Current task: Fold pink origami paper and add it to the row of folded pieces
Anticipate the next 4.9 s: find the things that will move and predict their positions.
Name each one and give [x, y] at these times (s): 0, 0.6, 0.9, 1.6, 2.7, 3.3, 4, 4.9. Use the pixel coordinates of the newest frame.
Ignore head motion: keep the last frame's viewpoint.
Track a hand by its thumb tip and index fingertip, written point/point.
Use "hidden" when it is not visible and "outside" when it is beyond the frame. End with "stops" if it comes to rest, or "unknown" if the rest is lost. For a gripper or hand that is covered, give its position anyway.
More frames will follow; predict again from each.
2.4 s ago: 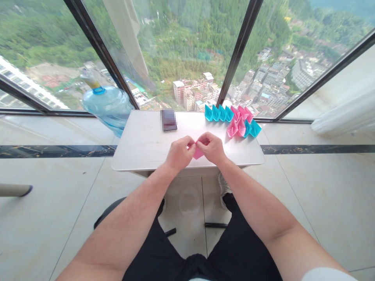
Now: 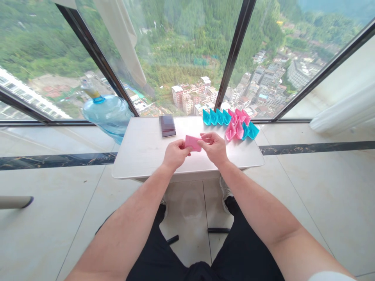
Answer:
left hand: [193, 148]/[191, 149] [195, 151]/[196, 147] [195, 151]/[196, 145] [195, 153]/[196, 149] [195, 153]/[195, 149] [193, 146]/[191, 140] [195, 146]/[193, 138] [196, 156]/[198, 152]

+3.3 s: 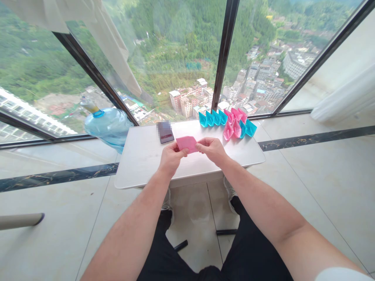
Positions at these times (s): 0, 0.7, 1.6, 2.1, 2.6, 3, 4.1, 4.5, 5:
pink origami paper: [187, 144] [188, 144] [197, 152] [199, 158] [198, 158] [193, 144] stops
left hand: [192, 150]/[189, 143] [193, 150]/[191, 142] [196, 159]/[198, 155] [196, 163]/[197, 162] [194, 163]/[194, 162] [190, 148]/[185, 139] [189, 149]/[185, 146] stops

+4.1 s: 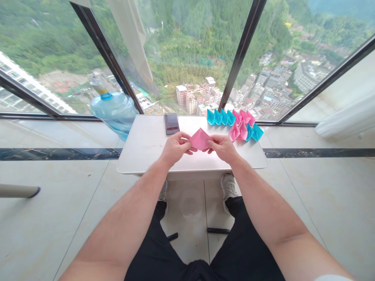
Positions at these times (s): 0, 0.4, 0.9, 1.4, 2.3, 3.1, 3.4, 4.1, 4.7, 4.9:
left hand: [194, 144]/[191, 140] [194, 143]/[191, 139] [193, 143]/[191, 141] [193, 144]/[189, 145] [202, 142]/[198, 138] [201, 140]/[198, 141] [201, 140]/[198, 138] [200, 142]/[198, 139] [190, 135]/[186, 138] [187, 138]/[184, 140]
right hand: [205, 140]/[202, 142] [206, 142]/[202, 139] [207, 145]/[205, 142] [208, 146]/[205, 146] [205, 137]/[205, 138] [203, 139]/[203, 137] [203, 140]/[204, 140] [202, 142]/[204, 143] [200, 142]/[204, 147] [199, 144]/[204, 150]

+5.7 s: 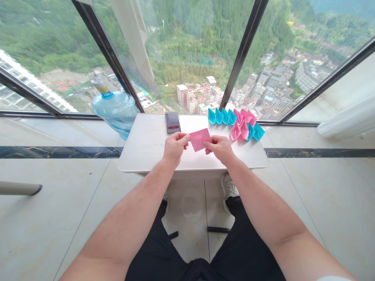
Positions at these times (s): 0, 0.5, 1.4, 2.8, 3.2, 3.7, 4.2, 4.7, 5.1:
left hand: [191, 137]/[189, 139] [200, 142]/[197, 142] [191, 132]/[191, 145] [192, 144]/[194, 140] [190, 141]/[191, 138] [187, 141]/[192, 138] [186, 141]/[188, 137] [187, 141]/[188, 139] [196, 142]/[192, 134]
right hand: [201, 142]/[204, 145] [200, 143]/[204, 148] [204, 140]/[206, 140] [205, 142]/[200, 140] [206, 143]/[203, 139] [207, 143]/[202, 137] [204, 143]/[200, 137] [208, 144]/[203, 141] [203, 142]/[202, 139]

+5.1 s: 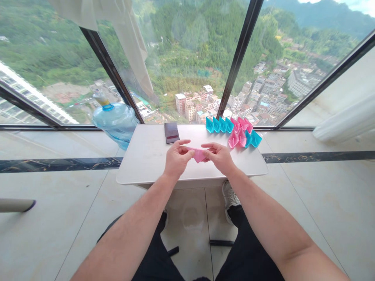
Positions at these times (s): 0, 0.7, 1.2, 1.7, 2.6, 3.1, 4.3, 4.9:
left hand: [196, 151]/[191, 143] [195, 149]/[194, 151] [197, 148]/[198, 153] [196, 146]/[198, 155] [200, 156]/[200, 162] [197, 156]/[203, 158] [198, 149]/[194, 152] [201, 151]/[198, 151]
right hand: [202, 152]/[201, 148] [204, 151]/[206, 155] [200, 156]/[201, 157] [199, 156]/[202, 159] [203, 161]/[204, 164] [205, 159]/[205, 162] [201, 150]/[203, 154] [198, 152]/[199, 151]

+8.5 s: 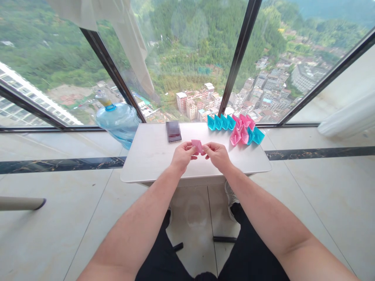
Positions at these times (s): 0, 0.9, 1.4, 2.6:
pink origami paper: [197, 147] [202, 151] [196, 156] [201, 154]
left hand: [202, 145]/[199, 145] [203, 153]/[199, 149] [201, 153]/[195, 149] [200, 152]/[201, 155]
right hand: [202, 146]/[201, 150] [201, 154]/[204, 151] [198, 155]/[196, 148] [203, 153]/[203, 153]

